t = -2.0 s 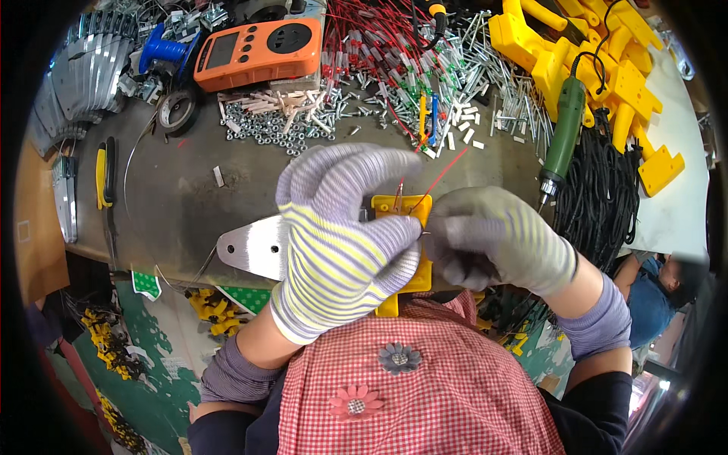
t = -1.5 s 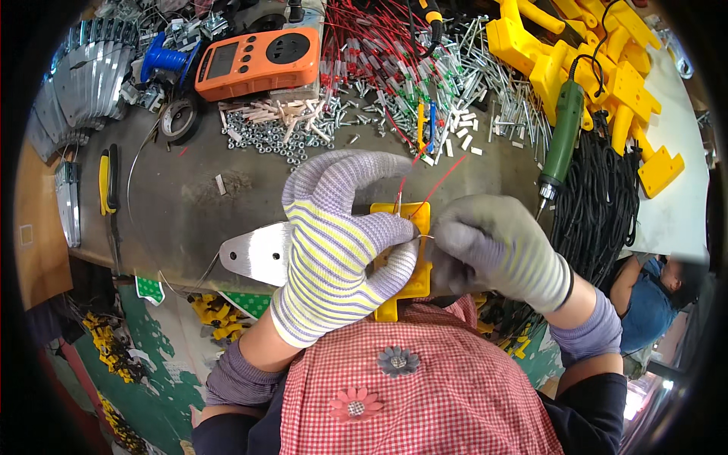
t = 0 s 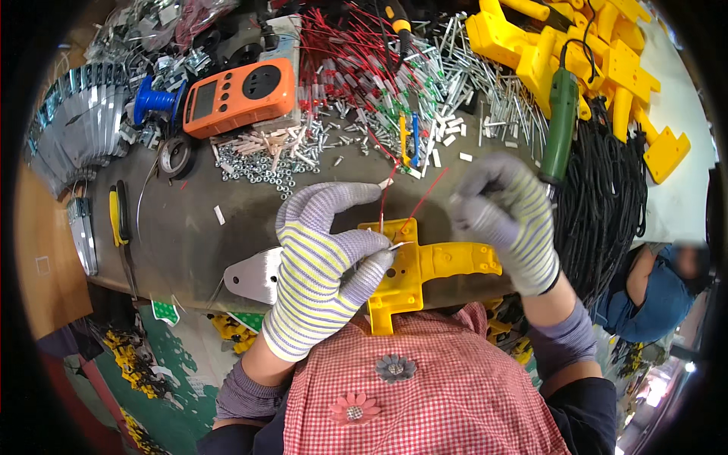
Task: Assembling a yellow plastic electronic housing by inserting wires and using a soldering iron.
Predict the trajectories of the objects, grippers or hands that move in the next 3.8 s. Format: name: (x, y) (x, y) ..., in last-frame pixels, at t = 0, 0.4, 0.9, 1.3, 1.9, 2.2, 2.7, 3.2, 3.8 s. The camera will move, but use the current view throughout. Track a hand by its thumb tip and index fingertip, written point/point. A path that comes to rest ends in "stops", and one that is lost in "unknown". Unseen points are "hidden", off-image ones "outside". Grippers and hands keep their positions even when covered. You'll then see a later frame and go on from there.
yellow plastic housing with metal heating plate: (390, 276) (391, 277) (387, 278) (388, 284) (384, 274) (385, 275) (378, 276) (373, 280) (373, 280)
black bundled power cord: hidden hidden hidden hidden hidden (643, 186) (529, 118) (503, 136) (500, 145)
short white insulating cap: hidden (422, 239) (392, 250) hidden hidden hidden hidden hidden hidden
left hand: (379, 261)/(377, 245) (382, 262)/(376, 244) (371, 269)/(373, 246) (364, 265)/(361, 249) (361, 264)/(349, 215) (338, 294)/(315, 237) (342, 316)/(339, 234) (248, 166)/(245, 153) (248, 195)/(250, 187)
right hand: (461, 206)/(461, 189) (432, 241)/(430, 225) (412, 255)/(406, 240) (390, 249)/(398, 235) (584, 159)/(580, 118) (640, 174)/(638, 148) (539, 106)/(549, 76) (460, 301)/(446, 291) (408, 285)/(403, 264)

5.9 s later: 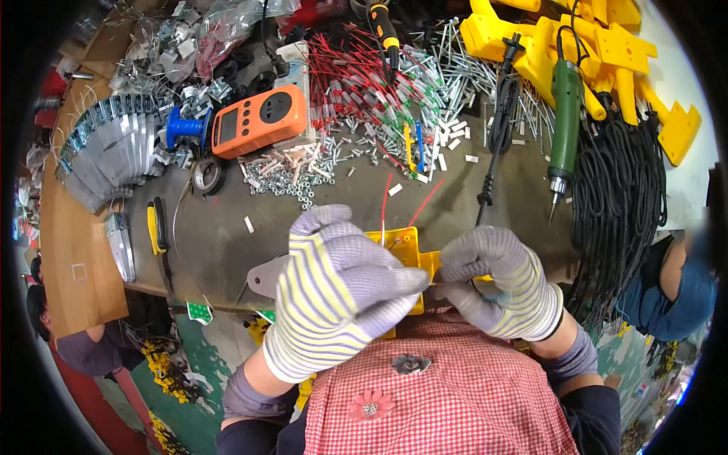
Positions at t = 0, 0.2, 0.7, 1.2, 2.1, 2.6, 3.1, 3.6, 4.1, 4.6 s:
black bundled power cord: (498, 142) (501, 140) (504, 131) (505, 133) (481, 148) (487, 145) (488, 141) (488, 142) (479, 149) (478, 151)
long pale insulating sleeve: hidden (429, 285) (416, 208) (422, 202) (421, 290) (452, 299) hidden hidden hidden (436, 272)
left hand: (410, 299)/(411, 285) (411, 302)/(400, 281) (382, 317)/(360, 293) (378, 294)/(376, 285) (373, 277)/(371, 265) (389, 291)/(386, 271) (393, 282)/(386, 267) (395, 300)/(391, 283) (387, 282)/(386, 268) (386, 284)/(380, 264)
right hand: (442, 290)/(438, 265) (442, 294)/(435, 259) (405, 223)/(412, 199) (395, 216)/(406, 211) (403, 295)/(406, 276) (422, 288)/(415, 269) (423, 290)/(423, 269) (436, 277)/(440, 260) (424, 276)/(427, 261) (417, 285)/(422, 270)

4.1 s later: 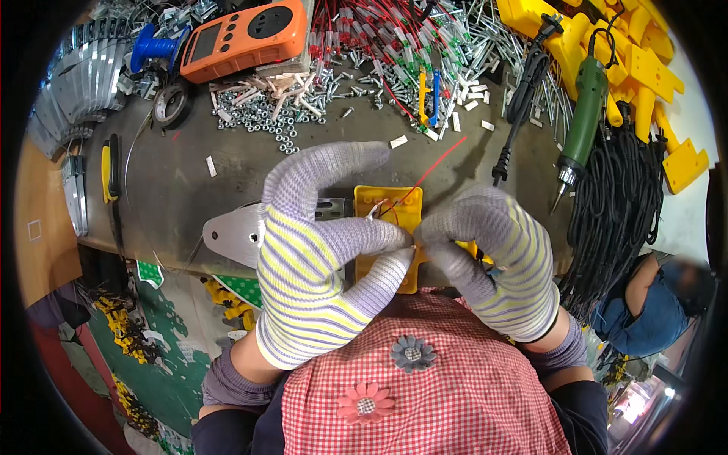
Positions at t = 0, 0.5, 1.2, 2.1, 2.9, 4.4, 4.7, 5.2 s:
long pale insulating sleeve: hidden (445, 251) hidden (426, 262) stops
left hand: (380, 254)/(383, 238) (378, 257)/(375, 232) (384, 253)/(381, 233) (428, 175)/(434, 111) (452, 202)/(459, 135) (454, 218)/(498, 133) (454, 226)/(490, 140) (224, 233)/(211, 204)
right hand: (427, 252)/(435, 235) (418, 263)/(427, 246) (419, 253)/(425, 235) (466, 292)/(473, 282) (447, 238)/(463, 223) (502, 243)/(494, 235) (492, 228)/(485, 225) outside

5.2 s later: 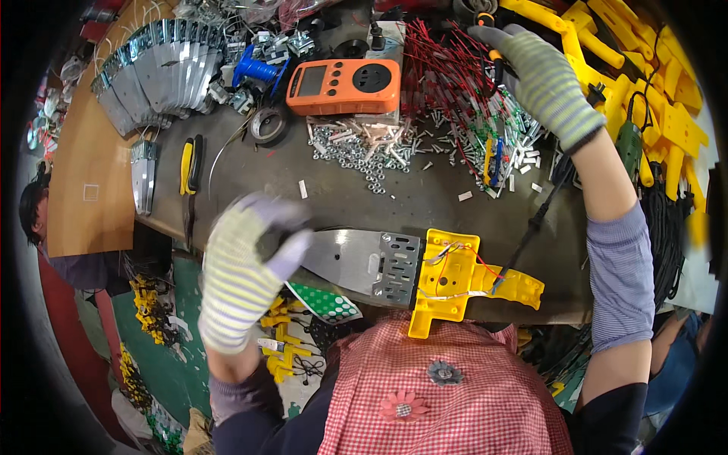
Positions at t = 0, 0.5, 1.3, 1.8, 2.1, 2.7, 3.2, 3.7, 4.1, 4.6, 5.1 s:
black and orange soldering iron: (491, 48) (613, 70) (612, 268) (593, 269) (595, 264) (588, 258) (609, 255) (547, 222) (549, 212) (560, 209) (526, 201)
thin silver solder wire: (209, 182) (208, 194) (226, 204) (241, 195) (269, 204) (281, 197) (262, 188) (253, 198) (258, 191) (240, 202) (254, 216)
left hand: (308, 249)/(302, 222) (255, 257)/(252, 248) (334, 266)/(340, 234) (367, 252)/(373, 241) (437, 265)/(455, 252) (449, 279)/(469, 260) (382, 248)/(410, 230) (399, 250)/(422, 196) (402, 233)/(425, 181) (367, 258)/(375, 235) (400, 302)/(424, 255)
right hand: (505, 60)/(478, 31) (605, 73)/(603, 56) (664, 247)/(648, 226) (651, 249)/(631, 226) (652, 250)/(633, 220) (652, 242)/(627, 226) (667, 242)/(645, 221) (622, 196)/(596, 185) (620, 190)/(594, 177) (629, 185)/(605, 169) (585, 93)/(555, 92)

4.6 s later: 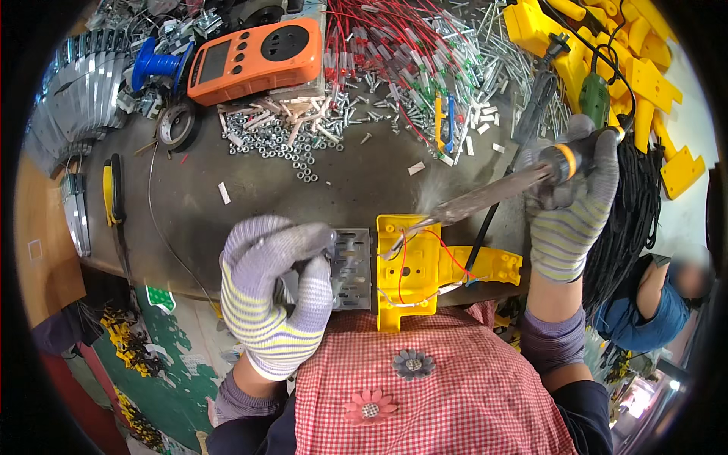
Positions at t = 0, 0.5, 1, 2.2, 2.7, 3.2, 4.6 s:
black bundled power cord: (526, 134) (526, 134) (526, 134) (526, 134) (526, 134) (526, 134) (541, 129)
black and orange soldering iron: (537, 173) (510, 166) (487, 174) (604, 75) outside outside outside
thin silver solder wire: (156, 227) (171, 238) (173, 240) (141, 212) stops
left hand: (312, 262)/(315, 236) (362, 305)/(380, 254) (369, 304)/(394, 255) (299, 201)/(310, 167) (301, 191)/(320, 164) (374, 313)/(362, 287) (433, 279)/(445, 244)
right hand: (611, 142)/(581, 124) (568, 38)/(527, 37) (528, 17)/(488, 70) (639, 82)/(609, 61) outside (484, 231)/(479, 189) (449, 283)/(475, 260)

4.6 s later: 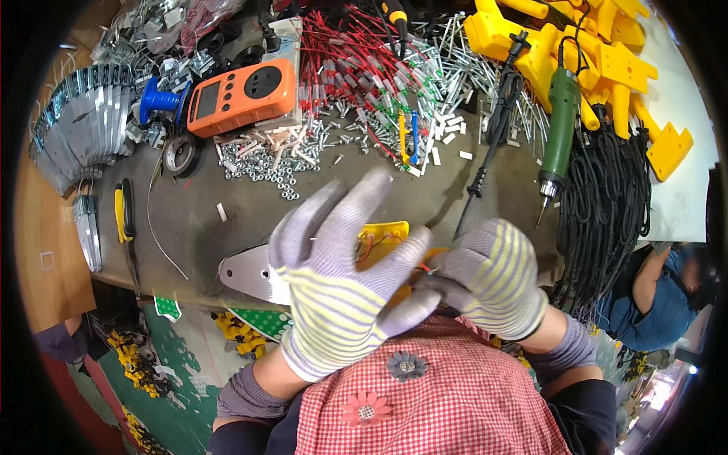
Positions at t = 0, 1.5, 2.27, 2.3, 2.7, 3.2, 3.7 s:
black bundled power cord: (497, 131) (496, 128) (501, 125) (503, 124) (467, 83) (431, 47) (431, 47)
left hand: (402, 281)/(407, 248) (399, 260)/(397, 247) (397, 301)/(362, 208) (376, 309)/(340, 213) (350, 301)/(316, 223) (139, 155)/(122, 133) (107, 200)/(103, 186)
right hand: (421, 285)/(442, 262) (469, 232)/(466, 220) (490, 100)/(516, 79) (492, 96)/(516, 75) (454, 34)/(455, 1) (498, 197)/(501, 174) (493, 223)/(497, 219)

